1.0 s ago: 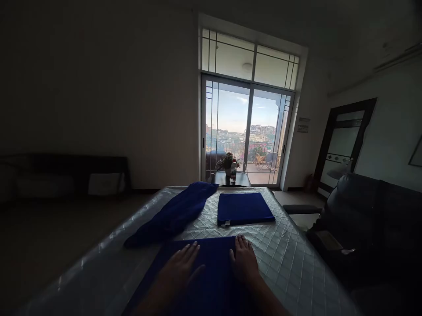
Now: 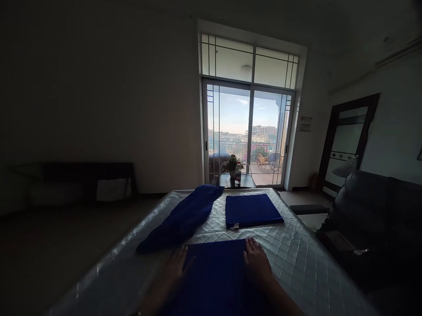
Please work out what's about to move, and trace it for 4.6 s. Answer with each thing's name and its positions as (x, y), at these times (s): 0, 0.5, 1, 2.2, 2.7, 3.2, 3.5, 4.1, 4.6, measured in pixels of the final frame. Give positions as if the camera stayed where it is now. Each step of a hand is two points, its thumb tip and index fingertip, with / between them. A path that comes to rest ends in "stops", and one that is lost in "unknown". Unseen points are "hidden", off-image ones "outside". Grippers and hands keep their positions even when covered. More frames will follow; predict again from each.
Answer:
left hand: (192, 261)/(188, 249) (192, 259)/(184, 248) (191, 260)/(182, 249) (238, 273)/(237, 254) (230, 273)/(225, 256) (194, 280)/(190, 262) (190, 273)/(181, 259) stops
right hand: (245, 252)/(245, 240) (243, 253)/(245, 240) (243, 254)/(244, 240) (245, 266)/(246, 249) (245, 265)/(248, 249) (243, 265)/(248, 249) (244, 265)/(247, 250) (242, 281)/(245, 263) (242, 287)/(247, 266)

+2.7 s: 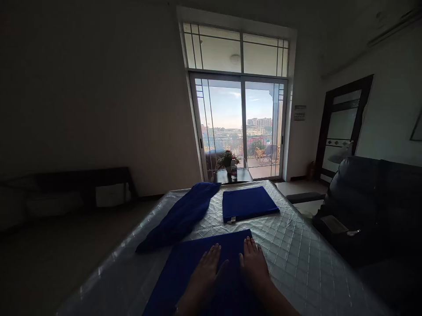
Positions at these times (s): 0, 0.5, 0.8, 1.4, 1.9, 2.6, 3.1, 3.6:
left hand: (227, 263)/(222, 248) (193, 273)/(188, 257) (188, 267)/(180, 254) (186, 267)/(178, 254) (185, 267)/(178, 255) (223, 278)/(219, 259) (182, 294)/(177, 274) (180, 299)/(183, 276)
right hand: (241, 254)/(244, 240) (239, 254)/(244, 240) (240, 255)/(243, 241) (238, 269)/(241, 252) (238, 274)/(243, 255) (241, 276)/(244, 255) (239, 275)/(245, 256) (239, 302)/(245, 276)

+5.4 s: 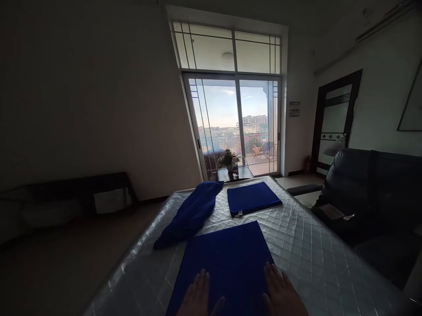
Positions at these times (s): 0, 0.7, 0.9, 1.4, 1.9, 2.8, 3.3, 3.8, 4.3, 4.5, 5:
left hand: (223, 298)/(221, 273) (205, 301)/(208, 275) unknown
right hand: (262, 294)/(260, 271) (263, 294)/(260, 271) (262, 294)/(260, 271) (255, 266)/(255, 248) (251, 255)/(255, 240) (255, 254)/(256, 240) (253, 254)/(255, 240) (242, 250)/(242, 246) (234, 239)/(233, 235) (236, 238)/(235, 240) (245, 238)/(249, 226)

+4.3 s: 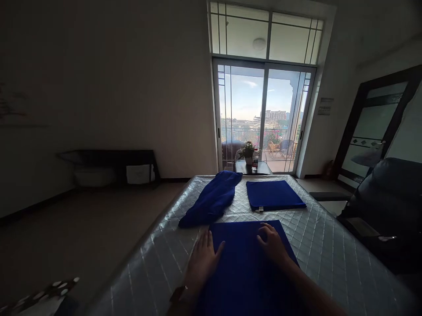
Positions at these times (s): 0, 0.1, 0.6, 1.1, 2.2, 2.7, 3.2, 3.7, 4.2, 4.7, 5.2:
left hand: (224, 242)/(209, 233) (224, 243)/(209, 232) (224, 244)/(209, 233) (237, 245)/(229, 230) (237, 242)/(239, 227) (256, 256)/(259, 266) (255, 247)/(256, 257) (248, 247)/(244, 235) (278, 238)/(276, 228) (230, 240)/(235, 231) (229, 240)/(227, 229)
right hand: (259, 236)/(256, 231) (261, 235)/(259, 237) (270, 238)/(274, 225) (272, 238)/(275, 225) (271, 246)/(260, 233) (254, 283)/(246, 273) (258, 268)/(248, 257) (272, 239)/(273, 225) stops

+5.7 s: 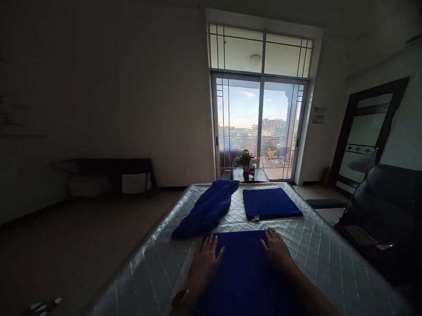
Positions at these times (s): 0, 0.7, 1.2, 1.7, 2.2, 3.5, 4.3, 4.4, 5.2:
left hand: (223, 249)/(216, 237) (221, 250)/(218, 239) (273, 243)/(273, 235) (223, 245)/(225, 235) unknown
right hand: (261, 240)/(265, 229) (266, 242)/(268, 230) (269, 246)/(267, 231) (266, 241)/(269, 230) (264, 241)/(267, 229) (269, 253)/(271, 240) (271, 254)/(272, 240) (271, 254)/(272, 240) (270, 266)/(270, 250)

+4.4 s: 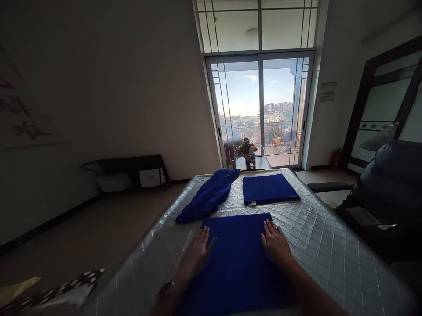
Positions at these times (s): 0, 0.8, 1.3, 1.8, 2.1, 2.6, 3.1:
left hand: (214, 240)/(210, 229) (214, 240)/(208, 228) (221, 243)/(214, 230) (261, 254)/(259, 235) (220, 253)/(217, 238) (215, 255)/(208, 240) (214, 255)/(207, 240)
right hand: (262, 234)/(265, 222) (258, 244)/(261, 230) (262, 244)/(266, 230) (264, 246)/(265, 231) (263, 244)/(267, 230) (262, 246)/(266, 231) (259, 265)/(263, 245)

